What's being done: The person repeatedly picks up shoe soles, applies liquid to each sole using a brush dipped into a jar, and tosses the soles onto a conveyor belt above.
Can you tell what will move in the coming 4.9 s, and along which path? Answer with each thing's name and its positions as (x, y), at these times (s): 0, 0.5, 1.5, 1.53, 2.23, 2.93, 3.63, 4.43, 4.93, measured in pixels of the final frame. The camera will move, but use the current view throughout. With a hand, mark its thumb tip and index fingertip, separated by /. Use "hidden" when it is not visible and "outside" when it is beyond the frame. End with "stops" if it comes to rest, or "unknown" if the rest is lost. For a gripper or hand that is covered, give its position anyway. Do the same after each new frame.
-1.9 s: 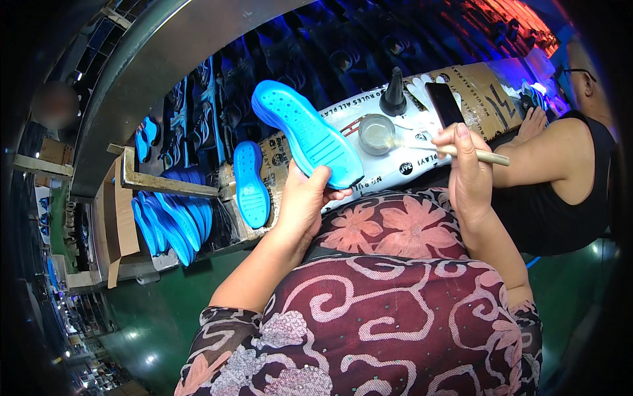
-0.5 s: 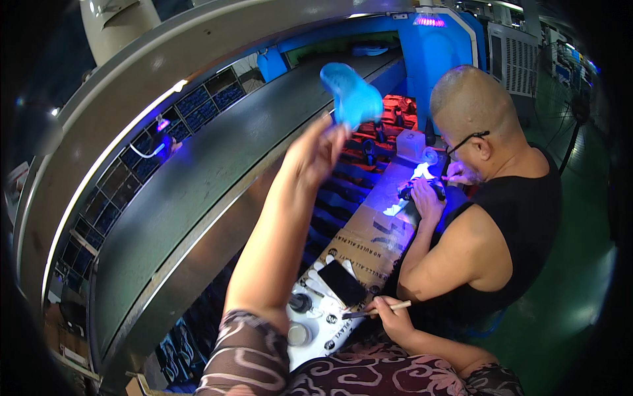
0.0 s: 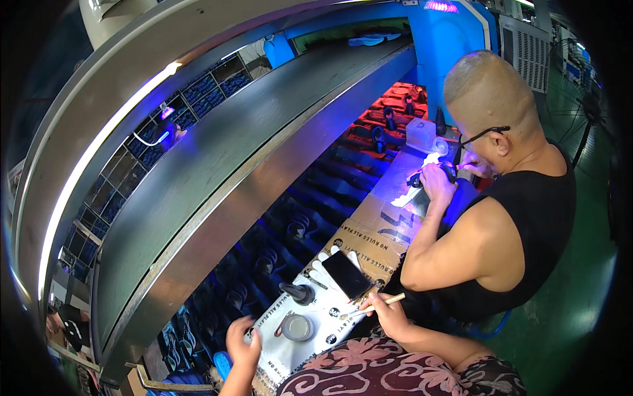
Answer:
wooden-handled brush: (374, 307) (331, 335) (290, 349) (291, 348) (294, 358) (290, 361) (338, 329) (375, 307) (244, 350)
blue shoe sole: (224, 364) (238, 387) (220, 338) (220, 338) (214, 344) (206, 353) (213, 331) (353, 51) hidden
left hand: (246, 341)/(239, 333) (241, 381)/(241, 377) (256, 365)/(243, 354) (255, 365)/(243, 354) (256, 368)/(244, 357) (255, 369)/(245, 360) (230, 369)/(222, 342) (290, 259)/(302, 260) outside
right hand: (373, 295)/(363, 308) (339, 310)/(333, 323) (274, 346)/(286, 352) (275, 345)/(287, 351) (278, 357)/(288, 359) (276, 355)/(287, 362) (321, 320)/(322, 333) (371, 293)/(366, 309) (237, 343)/(235, 345)

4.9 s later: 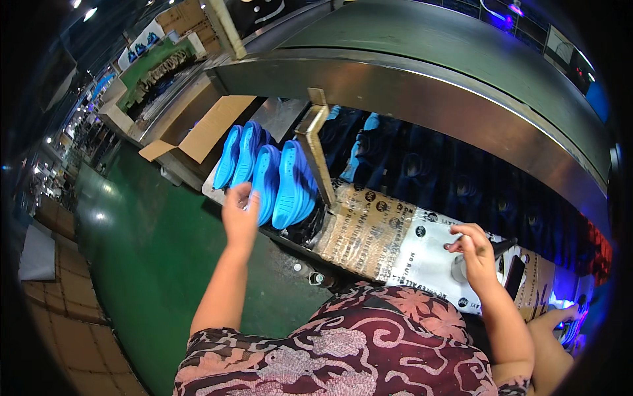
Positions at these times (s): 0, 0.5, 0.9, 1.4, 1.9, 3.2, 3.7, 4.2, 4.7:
wooden-handled brush: (457, 247) (329, 211) (327, 226) (353, 248) (367, 250) hidden (488, 263) (496, 294) (490, 275)
stack of blue shoe soles: (265, 184) (268, 189) (269, 198) (288, 270) (304, 267) (357, 210) (384, 206) (427, 231) (427, 231)
stack of blue shoe soles: (295, 185) (295, 185) (297, 190) (321, 245) (340, 248) (379, 224) (377, 235) stops
blue shoe sole: hidden hidden hidden hidden hidden hidden hidden (375, 230) (400, 259)
left hand: (257, 194)/(250, 188) (255, 192)/(254, 199) (266, 195)/(268, 200) (288, 269)/(290, 264) (301, 265)/(305, 262) (342, 242)/(333, 216) (360, 241)/(357, 223) (362, 242)/(367, 233) (387, 284)/(389, 265)
right hand: (465, 236)/(454, 231) (317, 221)/(328, 199) (298, 212)/(320, 200) (342, 270)/(350, 240) (358, 273)/(366, 235) (377, 248)/(400, 223) (521, 239)/(504, 228) (511, 290)/(499, 291) (489, 268)/(486, 273)

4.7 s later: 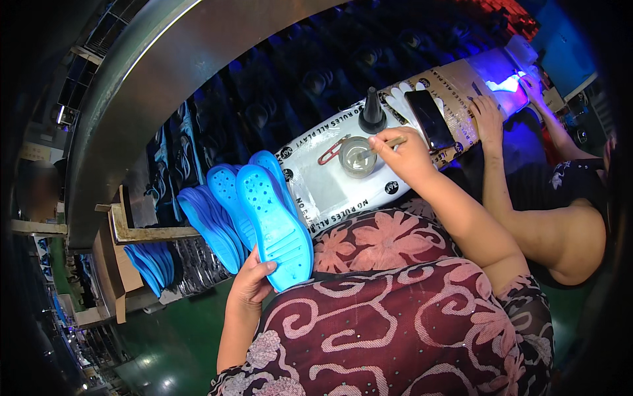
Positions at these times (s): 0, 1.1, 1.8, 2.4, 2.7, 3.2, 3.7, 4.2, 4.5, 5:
wooden-handled brush: (384, 146) (379, 187) (374, 199) (367, 204) (378, 199) (441, 174) (474, 178) (458, 180) (420, 168) (412, 167)
blue shoe sole: (275, 228) (246, 147) (253, 149) (248, 191) (266, 200) (215, 132) hidden hidden hidden hidden
left hand: (277, 263)/(280, 235) (296, 198)/(268, 176) (301, 201)/(278, 176) (300, 207)/(286, 176) (305, 209)/(292, 176) (271, 183)/(230, 144) unknown
right hand: (372, 143)/(379, 148) (367, 182)/(370, 187) (362, 199)/(368, 199) (356, 203)/(361, 205) (366, 194)/(369, 198) (436, 157)/(421, 174) (479, 164)/(463, 175) (462, 165)/(447, 175) (422, 153)/(410, 168) (417, 149)/(408, 163)

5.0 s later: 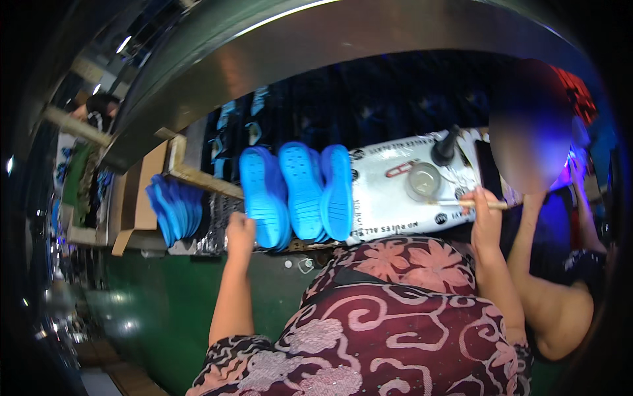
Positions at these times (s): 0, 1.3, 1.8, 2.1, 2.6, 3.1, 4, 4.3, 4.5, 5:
wooden-handled brush: (467, 203) (450, 205) (444, 200) (448, 199) (438, 208) (444, 206) (494, 203) (513, 214) (522, 220) (501, 215)
blue shoe sole: (261, 195) (340, 125) (340, 126) (340, 128) (334, 133) (343, 140) (352, 105) (562, 129) hidden hidden
left hand: (248, 220)/(245, 219) (365, 193)/(353, 170) (363, 199)/(355, 173) (363, 201)/(361, 183) (365, 202)/(362, 184) (367, 202)/(363, 179) (376, 176)/(363, 134) (549, 152)/(547, 130) unknown
right hand: (477, 189)/(465, 199) (451, 193)/(443, 201) (440, 185)/(435, 197) (444, 184)/(439, 196) (431, 197)/(429, 207) (437, 194)/(433, 205) (496, 186)/(482, 196) (521, 206)/(507, 214) (529, 209)/(516, 215) (513, 201)/(498, 211)

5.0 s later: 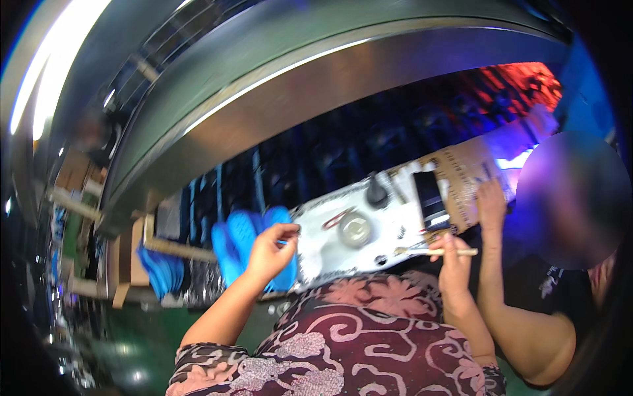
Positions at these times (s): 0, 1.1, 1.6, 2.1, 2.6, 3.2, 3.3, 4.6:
wooden-handled brush: (435, 251) (375, 255) (346, 275) (355, 274) (354, 272) (394, 259) (400, 257) (431, 242)
blue shoe sole: (281, 247) (247, 239) (261, 219) (259, 218) (255, 221) (246, 209) (241, 204) hidden
left hand: (296, 241)/(295, 229) (278, 265)/(267, 251) (292, 259)/(279, 238) (295, 259)/(282, 239) (296, 259)/(287, 244) (290, 248)/(276, 225) (285, 245)/(272, 221) (230, 277)/(218, 266)
right hand: (447, 235)/(433, 248) (376, 236)/(367, 252) (340, 265)/(346, 274) (342, 264)/(350, 270) (343, 264)/(350, 274) (406, 239)/(390, 255) (414, 238)/(396, 252) (429, 226)/(415, 238)

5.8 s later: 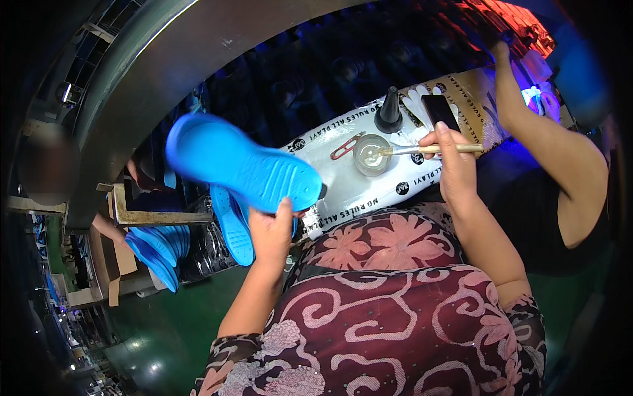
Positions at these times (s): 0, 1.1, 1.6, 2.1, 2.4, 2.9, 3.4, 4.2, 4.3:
wooden-handled brush: (427, 149) (406, 180) (398, 195) (416, 197) (441, 176) (484, 182) (476, 177) (437, 176) (432, 174)
blue shoe sole: (244, 165) (273, 142) (264, 171) (303, 197) (210, 148) (543, 17) hidden hidden hidden
left hand: (285, 199)/(279, 188) (315, 202)/(314, 189) (323, 201)/(319, 179) (321, 203)/(314, 179) (296, 195)/(283, 163) (535, 2)/(521, 6) (404, 57)/(400, 46) (250, 218)/(238, 214) (247, 219)/(239, 216)
right hand: (437, 126)/(420, 144) (394, 164)/(395, 180) (383, 184)/(391, 193) (377, 187)/(390, 191) (449, 150)/(433, 171) (487, 163)/(474, 176) (482, 159)/(465, 173) (446, 153)/(432, 172) (443, 151)/(429, 172)

